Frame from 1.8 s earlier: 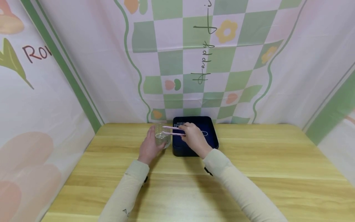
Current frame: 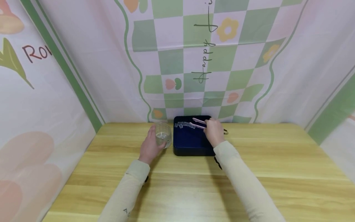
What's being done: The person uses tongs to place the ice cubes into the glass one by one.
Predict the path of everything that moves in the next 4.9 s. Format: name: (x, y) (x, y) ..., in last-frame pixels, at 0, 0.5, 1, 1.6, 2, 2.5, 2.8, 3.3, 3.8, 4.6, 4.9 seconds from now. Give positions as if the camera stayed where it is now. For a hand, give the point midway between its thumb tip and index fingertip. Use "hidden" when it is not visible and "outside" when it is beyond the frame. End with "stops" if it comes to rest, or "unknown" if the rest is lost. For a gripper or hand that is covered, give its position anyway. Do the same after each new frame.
pink and navy tongs: (204, 125) (204, 128) (203, 130) (203, 130) (203, 131) (204, 130) (204, 127) (195, 125) (182, 128) (180, 132) (180, 132)
clear ice cube: (192, 126) (192, 126) (192, 126) (191, 127) (191, 127) (192, 126) (191, 124) (180, 120) (166, 125) (164, 129) hidden
right hand: (212, 126) (212, 130) (213, 131) (212, 133) (211, 133) (212, 131) (212, 129) (202, 126) (190, 130) (187, 132) (188, 133)

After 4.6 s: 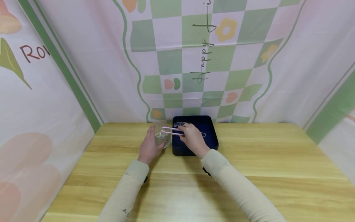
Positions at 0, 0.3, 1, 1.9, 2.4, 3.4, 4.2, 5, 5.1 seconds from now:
pink and navy tongs: (179, 132) (179, 132) (181, 128) (199, 126) (200, 128) (199, 130) (200, 130) (199, 126) (197, 125)
clear ice cube: hidden hidden hidden hidden (188, 125) (187, 126) (188, 127) (185, 121) (182, 120)
right hand: (186, 132) (187, 133) (189, 128) (208, 128) (210, 130) (208, 131) (208, 132) (206, 126) (205, 126)

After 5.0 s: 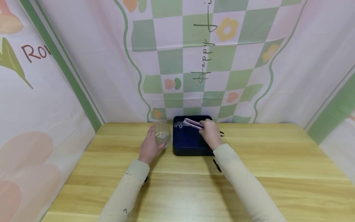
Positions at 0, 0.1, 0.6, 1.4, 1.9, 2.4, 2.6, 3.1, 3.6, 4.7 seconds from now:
pink and navy tongs: (199, 126) (198, 125) (186, 127) (180, 131) (180, 131) (184, 127) (188, 126) (193, 126) (194, 129) (192, 130)
clear ice cube: (185, 121) (183, 120) (170, 122) (165, 128) hidden hidden hidden hidden hidden hidden
right hand: (207, 126) (205, 126) (195, 128) (188, 132) (188, 132) (192, 128) (196, 127) (202, 127) (202, 130) (200, 130)

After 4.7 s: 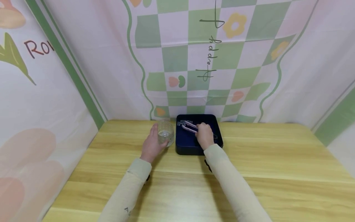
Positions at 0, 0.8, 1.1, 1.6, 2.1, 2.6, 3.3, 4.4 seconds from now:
pink and navy tongs: (195, 129) (192, 131) (191, 131) (193, 131) (197, 129) (197, 125) (187, 126) (184, 127)
clear ice cube: (183, 125) (179, 127) (179, 127) (181, 128) (182, 124) (182, 121) (171, 122) hidden
right hand: (203, 129) (200, 131) (199, 132) (201, 131) (205, 129) (206, 127) (195, 127) (192, 128)

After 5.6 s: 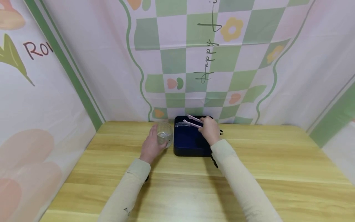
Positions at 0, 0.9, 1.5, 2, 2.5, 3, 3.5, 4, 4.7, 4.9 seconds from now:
pink and navy tongs: (199, 123) (200, 127) (199, 129) (200, 130) (200, 130) (202, 128) (201, 124) (192, 124) (184, 130) (184, 130)
clear ice cube: hidden (187, 124) (187, 124) (187, 126) (188, 127) (190, 125) (186, 119) (176, 120) (168, 128) (167, 128)
right hand: (207, 124) (209, 127) (208, 129) (209, 130) (209, 131) (211, 129) (210, 125) (202, 126) (192, 131) (192, 131)

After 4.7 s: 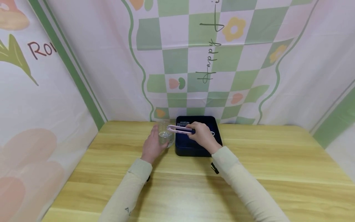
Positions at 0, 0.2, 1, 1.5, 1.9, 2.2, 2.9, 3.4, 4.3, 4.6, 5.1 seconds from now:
pink and navy tongs: (186, 130) (186, 130) (186, 130) (190, 125) (196, 122) (198, 122) (198, 126) (198, 127) stops
right hand: (194, 131) (193, 131) (194, 131) (198, 126) (204, 123) (206, 123) (207, 127) (207, 127) (206, 129) stops

